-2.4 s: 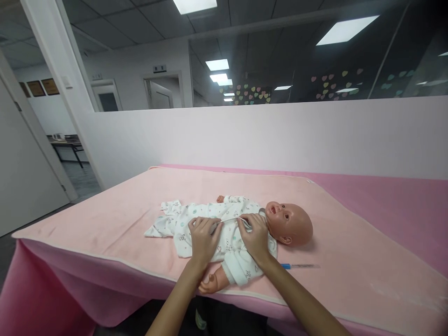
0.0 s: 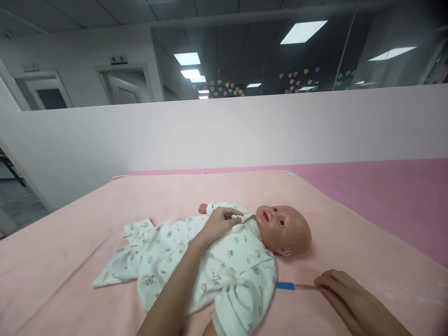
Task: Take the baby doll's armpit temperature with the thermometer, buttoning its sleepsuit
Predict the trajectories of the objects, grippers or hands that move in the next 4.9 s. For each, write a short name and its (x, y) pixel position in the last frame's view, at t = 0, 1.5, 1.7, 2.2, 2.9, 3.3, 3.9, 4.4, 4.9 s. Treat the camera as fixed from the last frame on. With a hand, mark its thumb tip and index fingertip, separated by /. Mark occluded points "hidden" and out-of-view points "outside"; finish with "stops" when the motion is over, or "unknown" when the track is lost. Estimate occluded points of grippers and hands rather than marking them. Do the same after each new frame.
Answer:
left hand: (244, 220)/(244, 216) (221, 204)/(219, 200) (215, 198)/(219, 201) (215, 200)/(214, 201) (217, 203)/(211, 215) stops
right hand: (326, 291)/(314, 284) (236, 208)/(229, 206) (235, 208)/(231, 210) (256, 220)/(257, 224) (287, 201)/(277, 206) (287, 201)/(280, 202) (290, 198)/(280, 204) (294, 198)/(287, 201) (294, 203)/(286, 207)

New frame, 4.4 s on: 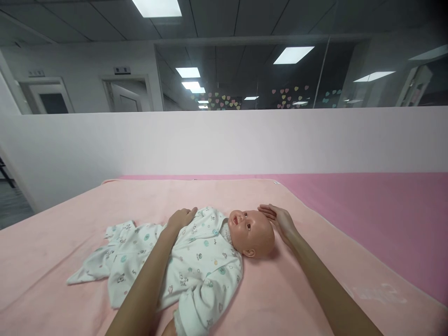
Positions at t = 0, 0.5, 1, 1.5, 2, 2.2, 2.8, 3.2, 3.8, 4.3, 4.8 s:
glass thermometer with blue end: hidden hidden hidden hidden hidden hidden (192, 189) (191, 184) (258, 289) (267, 283) (267, 283)
white patterned baby sleepsuit: (183, 261) (183, 261) (183, 261) (184, 268) (186, 263) (184, 265) (186, 263) (186, 262) (182, 264) (180, 267) (179, 269)
left hand: (198, 208)/(194, 220) (198, 210)/(195, 221) (196, 207)/(197, 204) (216, 223)/(212, 228) (197, 207)/(197, 215) (198, 206)/(199, 215) (214, 218)/(215, 222) (220, 234)/(222, 231) (215, 224)/(217, 224) (210, 224)/(215, 223) (207, 229)/(211, 224)
right hand: (266, 206)/(260, 208) (266, 210)/(260, 214) (261, 213)/(259, 218) (232, 223)/(229, 231) (208, 220)/(209, 220) (213, 218)/(213, 224) (210, 189)/(209, 194) (207, 187)/(205, 181) (280, 297)/(274, 286) (266, 277)/(262, 268) (215, 237)/(209, 225)

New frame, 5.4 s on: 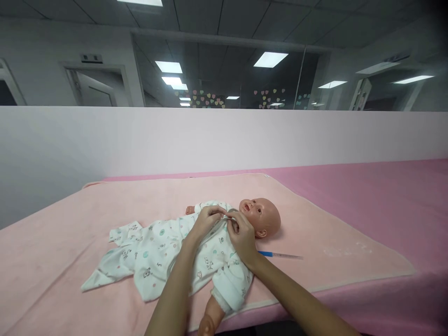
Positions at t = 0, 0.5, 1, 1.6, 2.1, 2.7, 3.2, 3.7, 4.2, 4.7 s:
left hand: (220, 217)/(229, 215) (229, 221)/(234, 214) (225, 221)/(230, 208) (226, 218)/(229, 215) (224, 221)/(228, 221) (223, 220)/(227, 218) (218, 218)/(220, 207) (208, 231)/(212, 224) (216, 236)/(219, 227) (218, 235)/(218, 229)
right hand: (232, 221)/(225, 216) (230, 219)/(227, 215) (231, 221)/(227, 214) (232, 222)/(227, 216) (233, 221)/(231, 213) (229, 222)/(228, 212) (232, 222)/(224, 215) (221, 232)/(214, 221) (223, 230)/(215, 229) (224, 231)/(216, 231)

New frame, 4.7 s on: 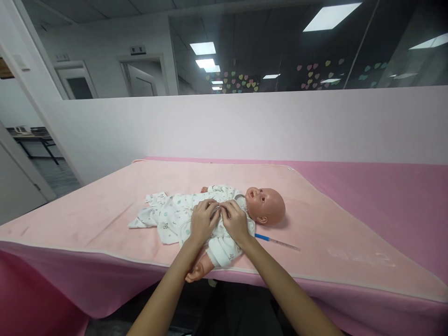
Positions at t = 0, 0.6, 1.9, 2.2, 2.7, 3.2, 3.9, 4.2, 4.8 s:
left hand: (219, 211)/(220, 206) (218, 210)/(218, 208) (211, 213)/(216, 209) (208, 216)/(213, 208) (214, 211)/(216, 211) (208, 206)/(206, 219) (199, 218)/(204, 214) stops
right hand: (224, 209)/(218, 207) (224, 208)/(218, 207) (223, 208)/(218, 208) (223, 208)/(218, 208) (223, 208)/(218, 208) (224, 208)/(218, 207) (205, 217)/(201, 210) (209, 214)/(208, 216) (209, 213)/(208, 214)

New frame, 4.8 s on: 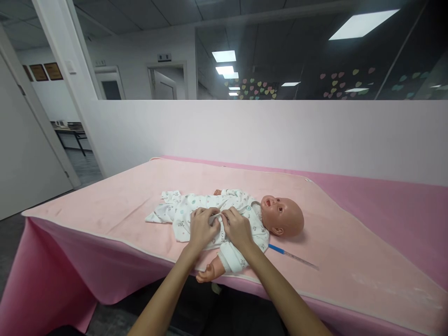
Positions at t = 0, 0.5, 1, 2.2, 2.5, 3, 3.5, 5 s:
left hand: (216, 220)/(221, 214) (216, 220)/(221, 214) (217, 220)/(221, 216) (212, 222)/(214, 217) (217, 222)/(219, 217) (213, 214)/(207, 227) (211, 217)/(213, 215) (205, 217)/(209, 214)
right hand: (223, 215)/(222, 216) (224, 215)/(222, 216) (223, 215)/(221, 216) (224, 214)/(221, 214) (226, 214)/(222, 214) (225, 213)/(222, 213) (227, 212)/(223, 212) (313, 264)/(305, 257)

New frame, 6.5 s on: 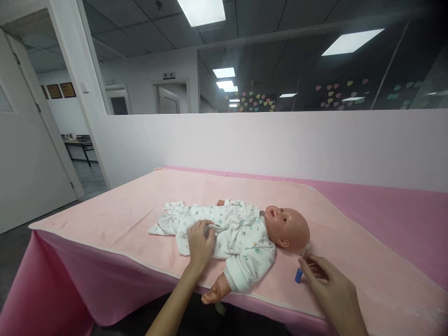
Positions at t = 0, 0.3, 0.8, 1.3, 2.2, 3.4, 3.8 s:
glass thermometer with blue end: (304, 263) (306, 264) (308, 270) (305, 258) (298, 220) (293, 255) (288, 256)
left hand: (209, 230)/(214, 227) (209, 229)/(214, 227) (209, 229)/(214, 227) (210, 228)/(214, 226) (211, 229)/(215, 228) (261, 226)/(267, 221) (256, 227)/(262, 226)
right hand: (301, 260)/(303, 260) (299, 267)/(300, 275) (298, 266)/(300, 281) unknown

